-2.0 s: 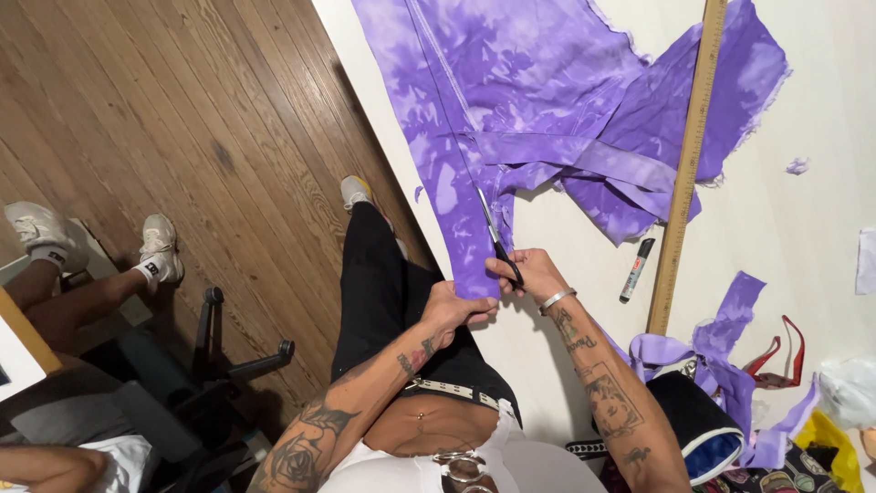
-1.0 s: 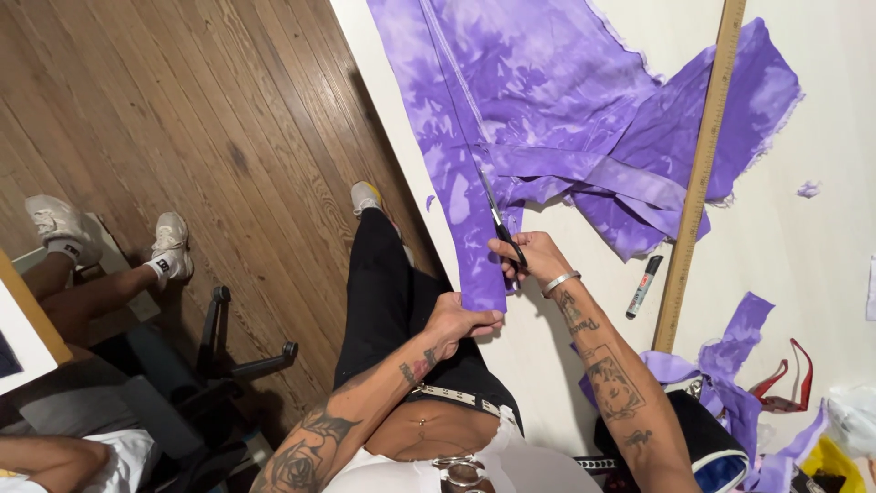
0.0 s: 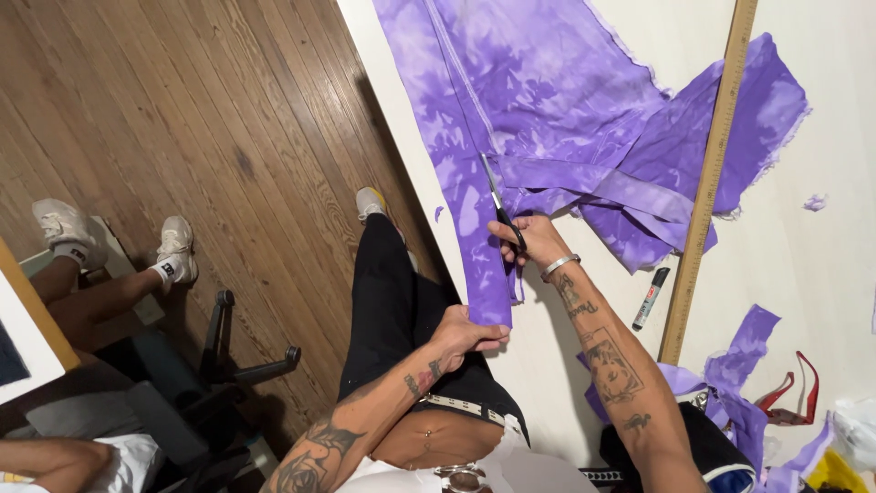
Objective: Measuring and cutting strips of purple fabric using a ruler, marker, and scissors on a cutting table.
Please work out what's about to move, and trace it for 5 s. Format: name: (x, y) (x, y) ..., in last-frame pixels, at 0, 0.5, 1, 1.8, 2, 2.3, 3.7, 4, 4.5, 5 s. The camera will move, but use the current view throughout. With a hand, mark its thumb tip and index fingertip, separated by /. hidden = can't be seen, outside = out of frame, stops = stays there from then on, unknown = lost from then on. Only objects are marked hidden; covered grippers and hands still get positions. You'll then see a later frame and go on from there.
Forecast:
black-handled scissors: (501, 210) (495, 198) (493, 193) (490, 189) (487, 187) (488, 178) (474, 137) (469, 130) (464, 111) (456, 85)
long purple fabric strip: (454, 162) (453, 166) (456, 165) (460, 168) (460, 168) (461, 171) (457, 177) stops
left hand: (507, 332)/(500, 322) (507, 334)/(500, 323) (506, 333)/(499, 322) (502, 336)/(497, 324) (501, 336)/(495, 324) (501, 340)/(496, 327) (496, 351)/(492, 336) (496, 352)/(492, 338) stops
right hand: (485, 225)/(504, 241) (482, 213)/(503, 230) (479, 208)/(500, 224) (475, 207)/(495, 222) (474, 203)/(495, 219) (472, 195)/(494, 212) (460, 154)/(481, 172) (458, 148)/(480, 165) (452, 128)/(472, 146) (445, 109)/(462, 126)

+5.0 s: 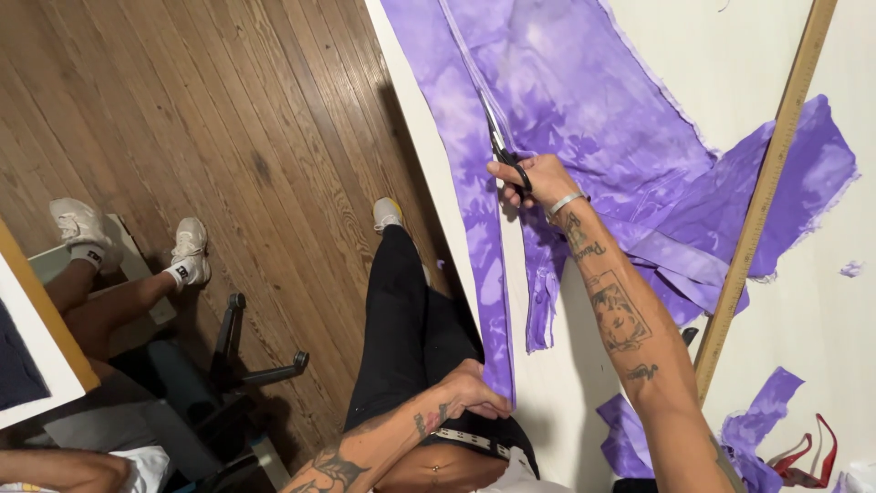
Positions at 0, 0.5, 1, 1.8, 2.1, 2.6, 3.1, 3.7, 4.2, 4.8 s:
black-handled scissors: (500, 145) (500, 142) (492, 132) (483, 111) (479, 102) (475, 88) (469, 75) (458, 46) (447, 17) outside
long purple fabric strip: (478, 205) (471, 178) stops
left hand: (515, 410)/(509, 396) (493, 305)/(468, 308) (472, 125)/(430, 46) (469, 126)/(424, 45) stops
right hand: (486, 169)/(502, 186) (484, 166)/(512, 181) (480, 153)/(502, 170) (473, 137)/(494, 149) (470, 132)/(493, 142) (465, 114)/(489, 125) (454, 98)/(478, 110) (443, 66)/(467, 83) (432, 38)/(461, 59) (417, 3)/(450, 29)

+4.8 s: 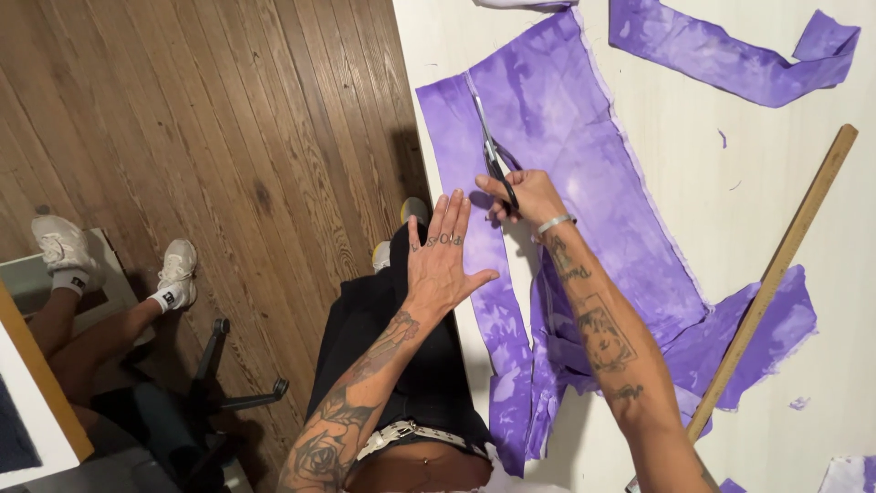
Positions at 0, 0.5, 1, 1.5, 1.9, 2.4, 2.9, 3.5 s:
black-handled scissors: (493, 156) (489, 138) (484, 127) (484, 122) (502, 116) (575, 398) (627, 479) outside
long purple fabric strip: (486, 274) (486, 274) (486, 274) (486, 274) (486, 274) (486, 274) (495, 335) (508, 374)
left hand: (497, 279)/(467, 201) (498, 278)/(467, 201) (498, 277)/(468, 201) (497, 277)/(468, 201) (497, 279)/(468, 202) (479, 321)/(492, 280) (486, 455)/(526, 436) (569, 303)/(581, 294)
right hand: (474, 179)/(500, 201) (472, 162)/(498, 183) (468, 151)/(496, 171) (465, 146)/(496, 165) (484, 138)/(502, 154) (548, 407)/(586, 403) (597, 467)/(620, 490) outside

